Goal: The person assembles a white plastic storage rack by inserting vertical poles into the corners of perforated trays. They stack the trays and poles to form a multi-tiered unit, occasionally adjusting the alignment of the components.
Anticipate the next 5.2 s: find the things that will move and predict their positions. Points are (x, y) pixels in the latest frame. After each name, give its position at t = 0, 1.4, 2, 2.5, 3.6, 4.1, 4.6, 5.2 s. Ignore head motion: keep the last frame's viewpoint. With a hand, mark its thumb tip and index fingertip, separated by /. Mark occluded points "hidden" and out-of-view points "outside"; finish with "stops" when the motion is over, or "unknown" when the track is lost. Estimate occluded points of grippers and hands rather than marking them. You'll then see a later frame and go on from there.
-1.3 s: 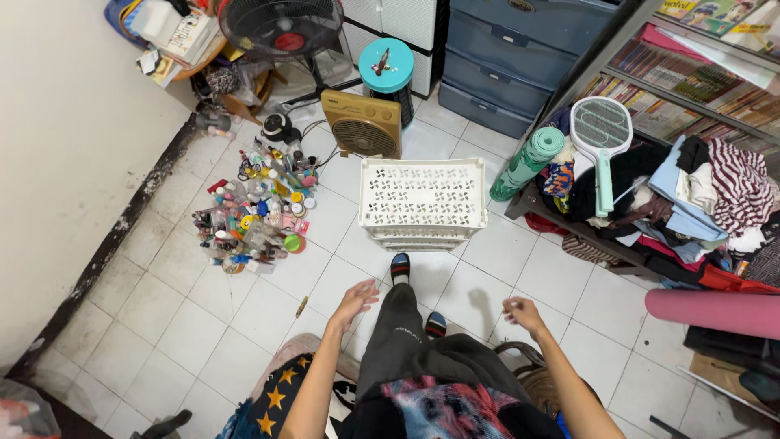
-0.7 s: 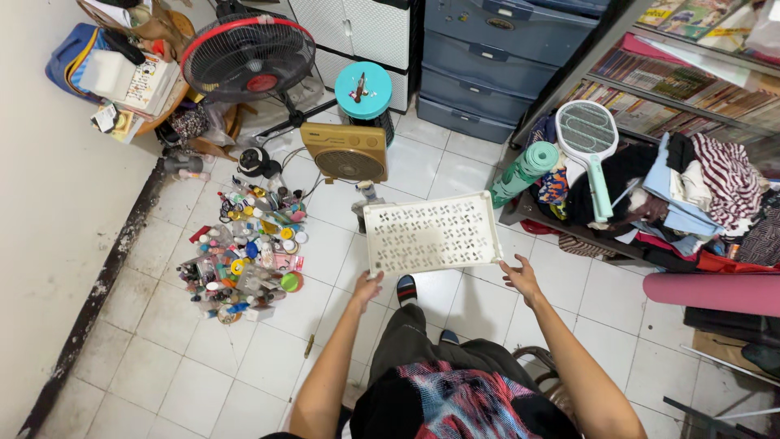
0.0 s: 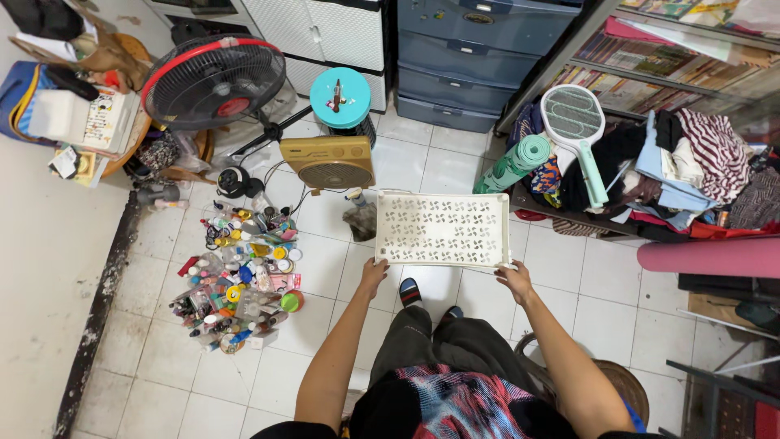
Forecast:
white plastic tiered rack: (441, 232) (461, 266) stops
white perforated top tray: (442, 229) (485, 267) stops
left hand: (386, 260)/(384, 257) (481, 332)/(465, 300) (428, 415)/(420, 401) (470, 402)/(463, 385) (460, 423)/(463, 406) outside outside (412, 412)/(407, 390)
right hand: (501, 267)/(510, 259) (525, 330)/(482, 329) (620, 391)/(606, 379) (634, 402)/(623, 389) outside outside outside (537, 428)/(534, 402)

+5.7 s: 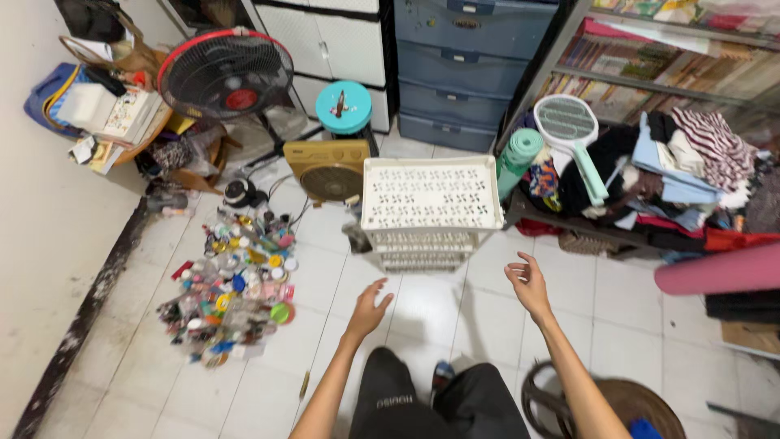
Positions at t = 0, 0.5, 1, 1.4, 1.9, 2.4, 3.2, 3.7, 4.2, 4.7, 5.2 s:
white plastic tiered rack: (428, 219) (428, 242) (428, 244) (424, 248) (425, 249) (418, 258) (421, 253) (421, 249) (421, 260) (415, 259) (415, 252)
white perforated top tray: (430, 194) (431, 208) (433, 201) (424, 206) (438, 206) (430, 221) (425, 210) (426, 206) (426, 215) (422, 214) (422, 208)
left hand: (392, 295)/(385, 279) (366, 238)/(365, 229) (373, 243)/(371, 231) (368, 248)/(369, 239) (375, 245)/(370, 236) (371, 255)/(371, 245) (373, 255)/(377, 246) (374, 253)/(378, 245) (374, 250)/(379, 243) (373, 251)/(376, 242) (400, 261)/(404, 253)
right hand: (508, 271)/(518, 255) (493, 234)/(496, 224) (491, 230)/(500, 219) (485, 232)/(492, 223) (438, 285)/(456, 277) (412, 298)/(409, 284) (453, 256)/(472, 251) (427, 236)/(442, 221) (417, 236)/(413, 225) (417, 227)/(413, 223) (436, 228)/(429, 215)

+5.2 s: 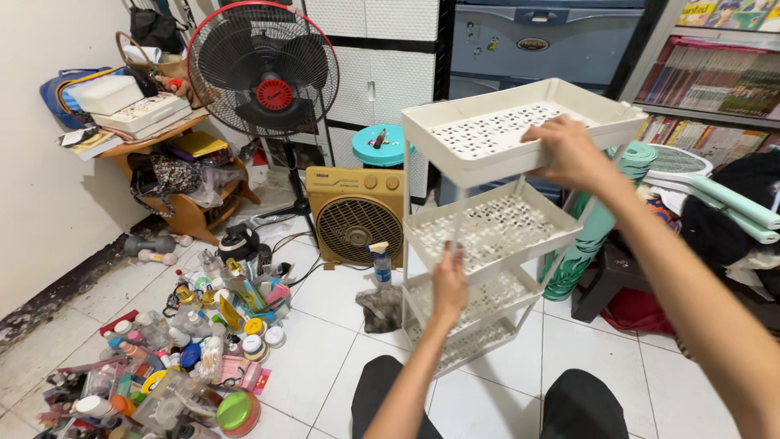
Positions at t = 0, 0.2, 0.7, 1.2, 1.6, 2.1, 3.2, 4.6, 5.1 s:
white plastic tiered rack: (494, 226) (505, 235) (516, 236) (517, 235) (521, 234) (527, 240) (523, 245) (487, 242) (464, 228)
white perforated top tray: (518, 129) (533, 138) (551, 139) (548, 136) (550, 137) (554, 140) (545, 149) (504, 154) (475, 186)
left hand: (460, 253)/(464, 249) (529, 290)/(513, 260) (476, 90)/(454, 95) (389, 95)/(387, 89) (412, 148)/(409, 135) (541, 196)/(529, 184) (385, 155)/(382, 141) (437, 175)/(436, 187) (422, 139)/(377, 136)
right hand: (533, 178)/(527, 148) (584, 181)/(565, 150) (595, 176)/(607, 144) (593, 166)/(605, 139) (595, 166)/(608, 138) (572, 193)/(583, 148) (558, 194)/(569, 151) (681, 159)/(636, 172) (586, 149)/(600, 113)

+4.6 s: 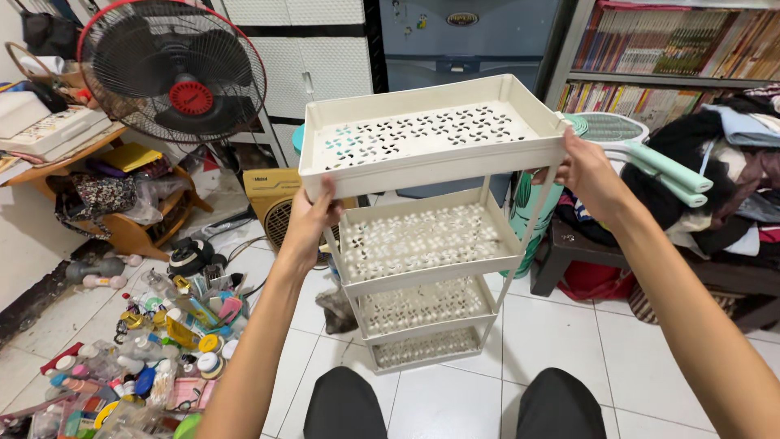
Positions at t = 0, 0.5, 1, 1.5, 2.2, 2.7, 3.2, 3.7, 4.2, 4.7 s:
white plastic tiered rack: (427, 226) (409, 212) (409, 212) (417, 248) (422, 331) (442, 331) (444, 350) (454, 356) (451, 346) (444, 326)
white perforated top tray: (427, 137) (410, 170) (410, 170) (419, 215) (423, 296) (442, 296) (447, 323) (456, 328) (453, 316) (446, 293)
left hand: (324, 177)/(337, 186) (309, 139)/(269, 139) (283, 122)/(289, 144) (305, 107)/(295, 147) (307, 170)/(315, 205) (338, 144)/(336, 188) (332, 162)/(355, 175) (348, 187)/(358, 187) (338, 156)/(357, 165) (322, 99)/(352, 126)
right hand: (568, 131)/(536, 147) (480, 131)/(492, 90) (578, 72)/(624, 34) (571, 93)/(584, 114) (534, 158)/(540, 184) (533, 146)/(547, 172) (544, 130)/(529, 166) (527, 150)/(525, 152) (544, 130)/(531, 145) (551, 93)/(522, 124)

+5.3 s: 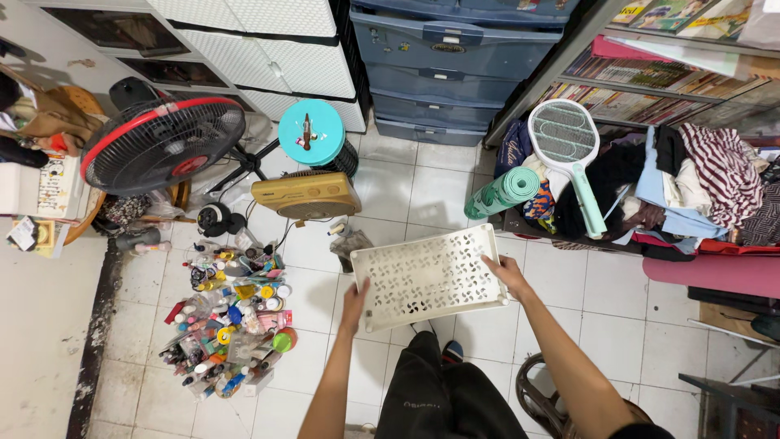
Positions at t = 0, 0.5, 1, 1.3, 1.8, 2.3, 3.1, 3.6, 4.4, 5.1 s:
white perforated top tray: (428, 278) (430, 274) (431, 273) (433, 274) (434, 273) (440, 278) (438, 273) (436, 273) (434, 281) (443, 286)
left hand: (366, 282)/(367, 283) (371, 302)/(364, 310) (371, 303)/(366, 311) (373, 306)/(369, 313) (372, 306)/(371, 305) (380, 260)/(366, 256) (374, 249)/(364, 238) (367, 254)/(367, 236) (368, 247)/(365, 240) (368, 247)/(377, 242)
right hand: (483, 258)/(482, 261) (495, 282)/(500, 290) (501, 289)/(500, 288) (499, 284)/(503, 288) (502, 282)/(506, 284) (500, 292)/(504, 282) (500, 239)/(502, 230) (500, 242)/(498, 232) (493, 250)/(499, 237) (387, 245)/(387, 243)

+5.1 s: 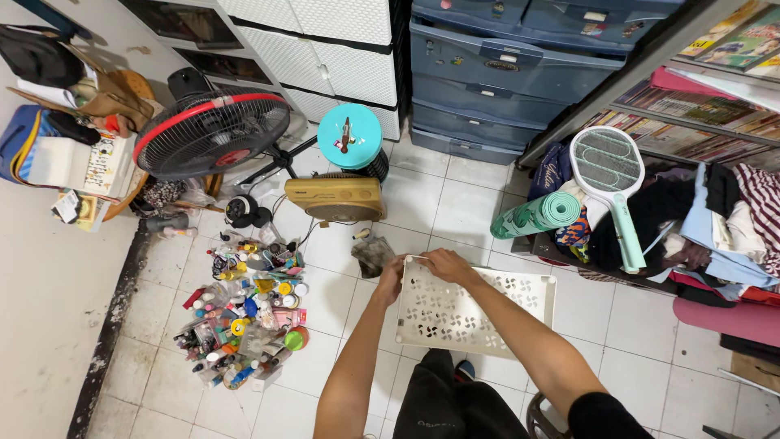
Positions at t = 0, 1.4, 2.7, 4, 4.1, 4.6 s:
white plastic tiered rack: (473, 307) (475, 313) (487, 325) (496, 310) hidden hidden
white perforated top tray: (475, 309) (478, 314) (480, 323) (496, 366) (497, 344) (544, 410)
left hand: (401, 260)/(410, 256) (405, 281)/(405, 277) (461, 293)/(454, 272) (499, 330)/(483, 294) (443, 343)/(407, 319) outside/(438, 403)
right hand: (421, 260)/(421, 258) (427, 267)/(422, 265) (539, 277)/(533, 279) (569, 330)/(557, 326) (589, 327)/(576, 324) (645, 413)/(619, 396)

